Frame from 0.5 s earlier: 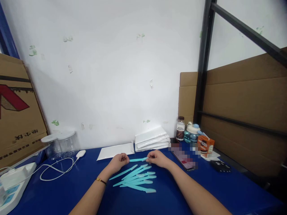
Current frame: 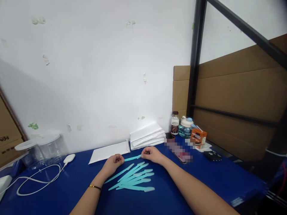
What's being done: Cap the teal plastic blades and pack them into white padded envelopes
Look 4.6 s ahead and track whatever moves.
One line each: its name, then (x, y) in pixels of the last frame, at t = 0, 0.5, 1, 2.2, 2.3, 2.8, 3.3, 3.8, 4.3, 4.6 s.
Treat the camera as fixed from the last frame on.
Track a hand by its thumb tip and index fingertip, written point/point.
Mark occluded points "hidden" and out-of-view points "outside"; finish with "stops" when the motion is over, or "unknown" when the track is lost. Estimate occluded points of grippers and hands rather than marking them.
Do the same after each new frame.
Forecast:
teal plastic blade: hidden hidden hidden hidden hidden hidden (136, 177) (136, 176) (132, 164) (129, 165)
teal plastic blade: hidden hidden hidden hidden hidden (134, 175) (131, 168) hidden hidden hidden
teal plastic blade: (120, 173) (120, 173) (120, 173) (120, 173) (126, 172) (124, 165) (128, 165) hidden hidden hidden
clear blade cap: (143, 155) (144, 155) (144, 152) (145, 150) stops
clear blade cap: hidden hidden hidden hidden (142, 165) (145, 157) (145, 156) (145, 156) hidden hidden
clear blade cap: hidden hidden hidden hidden hidden (147, 169) (146, 163) hidden hidden hidden
clear blade cap: hidden hidden hidden hidden hidden hidden (150, 173) (149, 171) (147, 162) (147, 158)
left hand: (126, 160)/(124, 163) (123, 161)/(121, 164) (123, 170)/(122, 173) (129, 167)/(127, 165) (131, 171)/(129, 170) (123, 165)/(122, 164) (125, 169)/(125, 171) (131, 180)/(128, 177) (127, 166)/(125, 168) (125, 167)/(123, 165)
right hand: (141, 156)/(142, 158) (145, 155)/(147, 157) (144, 155)/(143, 156) (142, 165)/(143, 162) (142, 167)/(143, 164) (147, 159)/(148, 157) (147, 165)/(149, 164) (150, 175)/(150, 172) (148, 163)/(149, 162) (148, 158)/(149, 158)

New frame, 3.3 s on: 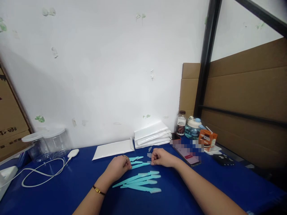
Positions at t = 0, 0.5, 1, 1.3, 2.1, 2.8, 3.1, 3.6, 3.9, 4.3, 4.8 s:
teal plastic blade: (142, 189) (142, 189) (142, 189) (142, 189) (142, 189) (142, 189) (142, 189) (142, 189) (141, 190) (142, 182) (130, 167)
teal plastic blade: hidden hidden (139, 185) (139, 185) (139, 185) (139, 185) (139, 185) (133, 169) hidden hidden hidden
teal plastic blade: hidden hidden (145, 179) (145, 179) (145, 179) (130, 168) hidden hidden hidden hidden hidden
teal plastic blade: hidden hidden (131, 178) (131, 178) (131, 162) hidden hidden hidden hidden hidden hidden
teal plastic blade: (140, 176) (141, 175) (136, 163) (133, 163) hidden hidden hidden hidden hidden hidden hidden
clear blade cap: (155, 173) (154, 171) (152, 161) (152, 157) hidden hidden hidden hidden hidden hidden hidden
clear blade cap: hidden hidden (144, 175) (144, 175) (151, 156) hidden hidden hidden hidden hidden hidden
clear blade cap: hidden hidden (157, 179) (157, 179) (157, 179) (153, 163) hidden hidden hidden hidden hidden
clear blade cap: hidden hidden (154, 183) (154, 183) (154, 183) (154, 183) (154, 183) (152, 163) hidden hidden hidden
clear blade cap: (157, 190) (157, 190) (157, 190) (157, 190) (157, 190) (157, 190) (157, 190) (157, 190) (156, 188) (151, 180) (156, 158)
left hand: (130, 167)/(128, 169) (135, 179)/(132, 175) (131, 164)/(128, 166) (129, 165)/(127, 163) (128, 163)/(127, 161) (129, 166)/(128, 168) (136, 174)/(132, 170) (130, 171)/(129, 172) (138, 188)/(136, 177) (137, 182)/(138, 185) (130, 168)/(129, 173)
right hand: (152, 164)/(154, 163) (155, 175)/(155, 172) (153, 163)/(154, 161) (153, 157)/(154, 158) (154, 156)/(154, 157) (156, 165)/(157, 164) (153, 179)/(154, 175) (154, 166)/(155, 165) (159, 189)/(156, 179) (154, 183)/(153, 182) (160, 158)/(159, 159)

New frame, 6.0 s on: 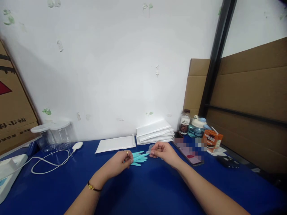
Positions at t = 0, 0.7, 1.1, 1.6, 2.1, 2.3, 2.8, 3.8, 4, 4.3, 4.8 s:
teal plastic blade: (136, 158) (142, 184) stops
teal plastic blade: hidden hidden hidden hidden (130, 164) (132, 165) (136, 169) (133, 177) stops
teal plastic blade: hidden hidden hidden hidden hidden hidden hidden (131, 165) (133, 165) (133, 167) (135, 172)
clear blade cap: hidden hidden hidden hidden hidden hidden hidden (151, 162) (150, 163) (150, 165) (155, 173)
clear blade cap: hidden hidden (161, 160) (156, 157) (151, 160) (147, 162) (146, 168) (145, 175) stops
clear blade cap: (149, 152) (156, 183) stops
left hand: (134, 160)/(132, 164) (126, 164)/(129, 163) (127, 164)/(129, 161) (125, 162)/(129, 162) (130, 163)/(130, 165) (132, 164)/(132, 166) (137, 167)/(138, 171) (132, 165)/(132, 166) (134, 166)/(135, 167) (136, 167)/(136, 168) (131, 160)/(131, 160)
right hand: (151, 153)/(153, 152) (163, 154)/(161, 154) (167, 162)/(164, 160) (161, 160)/(158, 159) (155, 159)/(154, 160) (152, 163)/(151, 164) (149, 170)/(148, 170) (154, 164)/(154, 163) (151, 166)/(152, 164) (149, 167)/(150, 166) (160, 154)/(158, 155)

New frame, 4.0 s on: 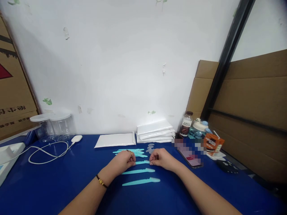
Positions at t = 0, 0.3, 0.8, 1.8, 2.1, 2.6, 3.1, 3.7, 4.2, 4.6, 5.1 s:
teal plastic blade: (138, 162) (138, 164) (142, 170) stops
teal plastic blade: hidden hidden (133, 157) (139, 168) (137, 163) (136, 163) (138, 163) (138, 166) stops
teal plastic blade: hidden hidden hidden hidden hidden hidden hidden (133, 156) (137, 160) (139, 162) (137, 162)
clear blade cap: hidden hidden hidden hidden hidden hidden hidden (153, 152) (150, 158) (147, 161) (148, 161)
clear blade cap: hidden hidden (156, 153) (153, 161) (152, 162) (151, 161) (149, 163) (149, 166) stops
clear blade cap: (150, 162) (149, 163) (155, 172) stops
left hand: (134, 163)/(134, 164) (135, 165)/(135, 165) (130, 157)/(130, 157) (138, 168)/(136, 168) (136, 164)/(134, 164) (134, 165)/(132, 165) (137, 166)/(135, 162) (131, 158)/(132, 156) (135, 161)/(135, 161) (138, 162)/(137, 162) (128, 155)/(128, 155)
right hand: (151, 164)/(151, 163) (149, 166)/(150, 165) (160, 154)/(158, 154) (155, 163)/(156, 161) (154, 164)/(155, 162) (153, 164)/(155, 162) (149, 166)/(152, 164) (157, 153)/(154, 152) (149, 161)/(150, 160) (147, 162)/(148, 160) (155, 154)/(154, 154)

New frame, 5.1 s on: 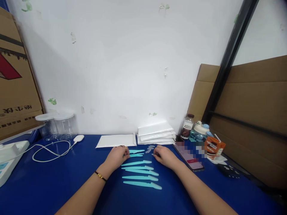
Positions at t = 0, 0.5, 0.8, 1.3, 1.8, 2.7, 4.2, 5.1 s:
teal plastic blade: (131, 156) (137, 154) (137, 155) (139, 158) (137, 162) (137, 162) hidden hidden
teal plastic blade: hidden hidden hidden hidden hidden (135, 154) (137, 162) (137, 163)
clear blade cap: hidden hidden hidden hidden (148, 151) (150, 151) (149, 161) (148, 161)
clear blade cap: (154, 155) (153, 151) (152, 151) (150, 154) (148, 161) (148, 161) hidden hidden
left hand: (128, 156)/(128, 156) (135, 154)/(134, 156) (135, 154)/(134, 156) (137, 157)/(135, 160) (129, 156)/(130, 153) (133, 154)/(132, 156) (137, 159)/(135, 160) (126, 151)/(127, 153)
right hand: (155, 155)/(154, 156) (155, 148)/(157, 148) (153, 150)/(155, 150) (150, 156)/(153, 155) (154, 153)/(149, 151) (153, 153)/(151, 152) (149, 160)/(149, 157) (153, 152)/(152, 154)

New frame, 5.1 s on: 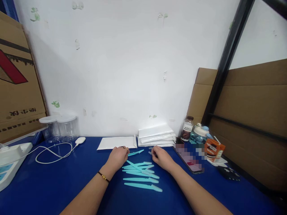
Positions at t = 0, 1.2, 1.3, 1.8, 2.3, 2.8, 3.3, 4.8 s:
teal plastic blade: (143, 186) (143, 186) (143, 186) (143, 186) (143, 186) (143, 186) (143, 186) (146, 178)
teal plastic blade: (131, 154) (132, 154) (132, 154) (133, 160) (133, 159) (135, 159) (137, 161) hidden
clear blade cap: hidden (151, 148) (151, 148) (150, 155) (148, 157) (148, 158) hidden hidden
left hand: (127, 153)/(128, 155) (135, 158)/(137, 158) (133, 156)/(135, 153) (130, 161)/(131, 160) (130, 160)/(132, 162) (132, 159)/(134, 163) (137, 179)/(137, 154) (149, 180)/(146, 179)
right hand: (154, 154)/(152, 156) (155, 151)/(151, 150) (156, 152)/(152, 148) (154, 156)/(152, 157) (152, 157)/(149, 158) (150, 158)/(148, 159) (148, 178)/(143, 154) (150, 176)/(148, 175)

